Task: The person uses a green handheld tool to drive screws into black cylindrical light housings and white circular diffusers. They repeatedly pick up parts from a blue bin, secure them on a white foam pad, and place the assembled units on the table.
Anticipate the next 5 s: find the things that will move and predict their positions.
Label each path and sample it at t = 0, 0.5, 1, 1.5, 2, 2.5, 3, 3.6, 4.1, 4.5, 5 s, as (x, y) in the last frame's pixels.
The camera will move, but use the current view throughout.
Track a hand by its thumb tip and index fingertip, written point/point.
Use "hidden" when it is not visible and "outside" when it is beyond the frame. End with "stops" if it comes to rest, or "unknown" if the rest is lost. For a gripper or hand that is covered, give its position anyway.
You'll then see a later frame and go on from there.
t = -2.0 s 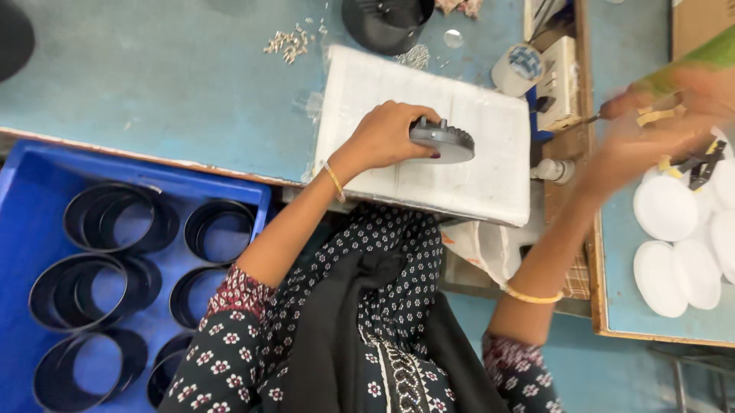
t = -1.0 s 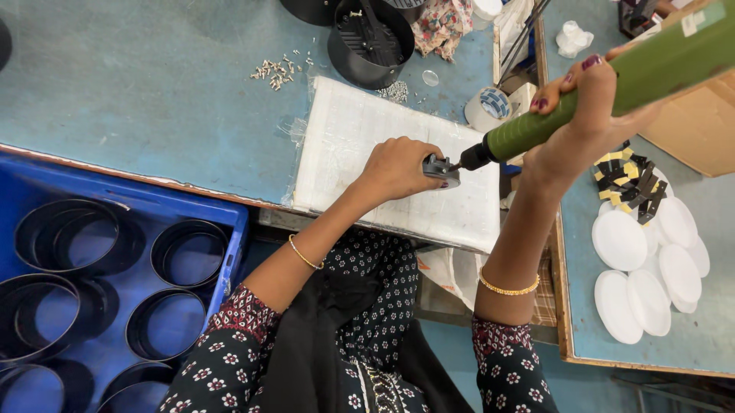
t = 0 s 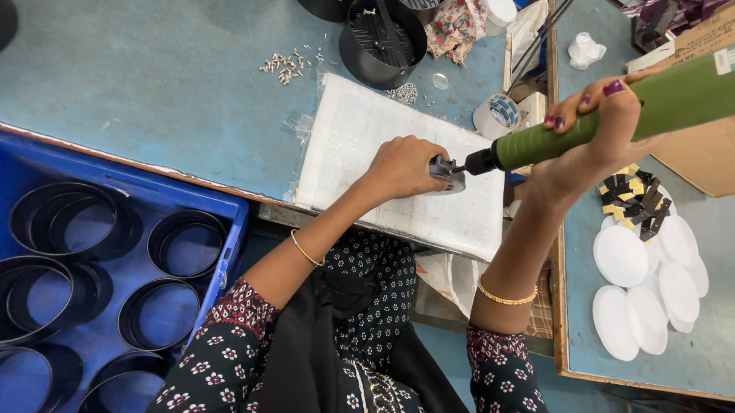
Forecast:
green electric screwdriver: (620, 115) (621, 83) (633, 46) (633, 46) (633, 46) (633, 46) (633, 46) (607, 97) (472, 113) (458, 102) (457, 114)
black round finned plate: (446, 171) (441, 172) (435, 180) (432, 195) (408, 208) (381, 151) (389, 156) (414, 167) (418, 166) stops
white diffuser disc: (450, 187) (444, 188) hidden hidden hidden (387, 163) (382, 167) (417, 181) (423, 180) stops
left hand: (448, 190)/(445, 166) (441, 191)/(441, 166) (435, 200)/(434, 175) (429, 212)/(434, 191) (407, 229)/(422, 209) (369, 163)/(372, 140) (388, 177)/(377, 116) (416, 181)/(410, 160) (424, 181)/(412, 163) (427, 181)/(414, 162) (427, 182)/(418, 167)
right hand: (623, 89)/(623, 85) (643, 38)/(644, 37) (459, 116)/(460, 109) (416, 118)/(410, 108) (352, 124)/(347, 118) (436, 87)/(419, 86) (406, 174)/(412, 148) (578, 80)/(599, 81) (511, 83)/(522, 90) (505, 85)/(513, 93) (506, 95)/(522, 94)

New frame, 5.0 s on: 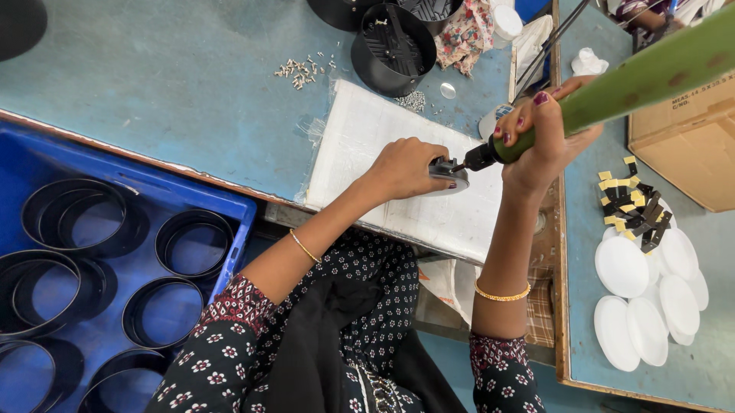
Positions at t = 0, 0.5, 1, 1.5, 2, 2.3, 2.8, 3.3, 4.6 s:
green electric screwdriver: (620, 92) (616, 102) (582, 96) (603, 98) stops
black round finned plate: (447, 170) (445, 170) (433, 176) (428, 180) (426, 184) (422, 178) (411, 164) (405, 162) (350, 179)
white diffuser disc: (450, 187) (447, 187) (437, 191) (433, 193) (434, 197) (427, 190) (409, 179) (405, 195) (647, 304)
left hand: (450, 186)/(441, 171) (447, 184)/(438, 169) (436, 191)/(427, 173) (431, 195)/(422, 178) (430, 198)/(422, 181) (428, 190)/(417, 174) (420, 176)/(401, 163) (419, 160)/(397, 164) (317, 155)/(332, 156)
right hand: (545, 97)/(560, 97) (546, 97)/(559, 97) (518, 89)/(529, 74) (456, 106)/(458, 97) (430, 89)/(422, 90) (452, 114)/(446, 107) (417, 187)/(427, 178) (420, 200)/(428, 195) (653, 318)/(658, 316)

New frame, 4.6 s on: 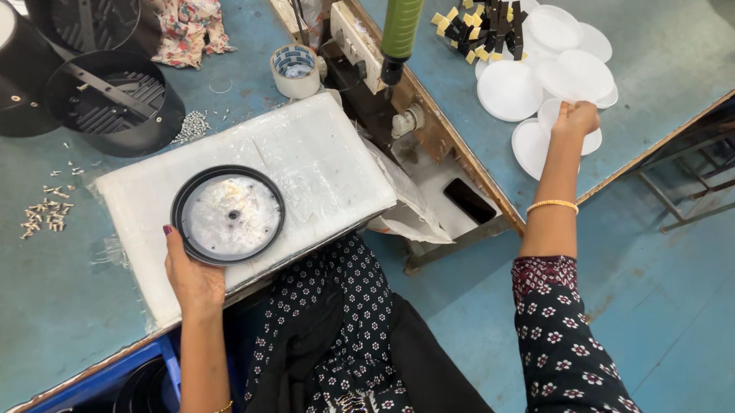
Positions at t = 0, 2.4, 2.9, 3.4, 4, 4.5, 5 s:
green electric screwdriver: (401, 25) (401, 25) (401, 25) (401, 25) outside outside outside
black round finned plate: (229, 215) hidden hidden hidden outside stops
white diffuser disc: (574, 77) hidden hidden hidden (547, 88) stops
black cylindrical light housing: hidden hidden hidden outside (284, 160) (287, 169) (283, 173)
black finned plate with white diffuser: hidden hidden hidden outside (301, 181) (298, 192) (297, 194)
small silver screw: hidden hidden hidden hidden (285, 119) (280, 133) (276, 136)
right hand: (587, 85)/(591, 78) (335, 149)/(327, 149) (332, 144)/(322, 145) (330, 142)/(322, 142) outside outside outside

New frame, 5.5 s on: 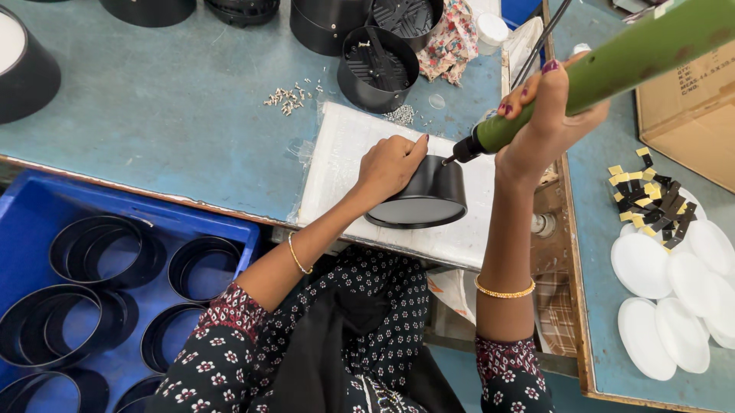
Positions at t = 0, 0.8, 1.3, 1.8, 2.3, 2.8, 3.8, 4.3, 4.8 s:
green electric screwdriver: (603, 75) (593, 64) (600, 56) (537, 39) (546, 49) (602, 75) (587, 76) (588, 68) (594, 58)
small silver screw: (444, 163) (437, 157) (409, 147) (295, 99) hidden hidden hidden hidden hidden
left hand: (427, 139)/(405, 173) (433, 150)/(432, 149) (436, 144)/(432, 145) (318, 93)/(314, 86) (386, 219)/(377, 160) (417, 198)/(413, 142) (419, 204)/(421, 163) (419, 203)/(421, 163) (422, 202)/(421, 157)
right hand: (556, 66)/(563, 66) (556, 46)/(563, 52) (588, 18)/(598, 18) (501, 34)/(520, 30) (513, 43)/(542, 30) (574, 50)/(608, 41) (551, 52)/(556, 54) (537, 60)/(540, 64) (541, 53)/(550, 53)

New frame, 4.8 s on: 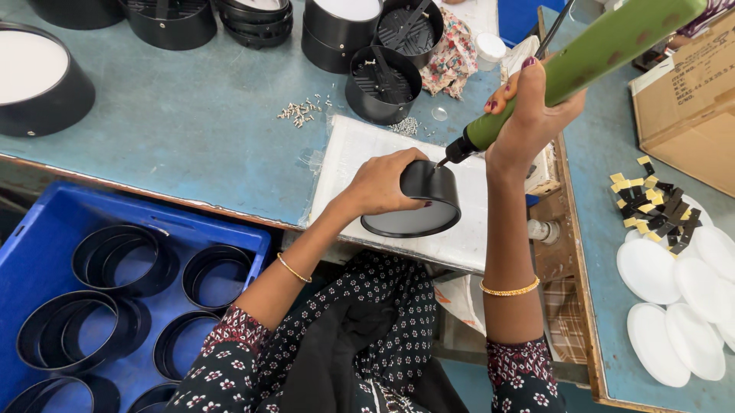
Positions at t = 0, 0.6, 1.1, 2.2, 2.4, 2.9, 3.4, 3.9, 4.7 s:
green electric screwdriver: (580, 62) (588, 52) (528, 60) (654, 121) (669, 143) stops
black cylindrical light housing: (417, 196) (417, 198) (419, 199) (405, 193) (399, 192) (394, 193) (389, 193) (388, 193) (416, 201)
black metal bracket strip: hidden hidden hidden (406, 189) (401, 183) (465, 127) (678, 266) (696, 216) hidden
black finned plate with white diffuser: (410, 219) (413, 217) (419, 219) (405, 199) (398, 198) (393, 197) (388, 196) (388, 196) (415, 201)
small silver screw: (435, 168) (435, 156) (338, 126) hidden hidden hidden hidden hidden hidden
left hand: (428, 206)/(426, 164) (436, 155)/(430, 156) (356, 112)/(351, 110) (388, 234)/(386, 220) (384, 213)/(380, 208) (380, 209)/(386, 193) (379, 207)/(383, 195) (390, 221)/(389, 203) (380, 176)/(380, 168)
right hand: (535, 63)/(543, 63) (560, 30)/(570, 34) (489, 58)/(510, 53) (570, 164)/(628, 160) (435, 183)/(441, 179) (467, 155)/(457, 177) (669, 274)/(661, 266) (716, 203)/(725, 201) (444, 213)/(438, 201)

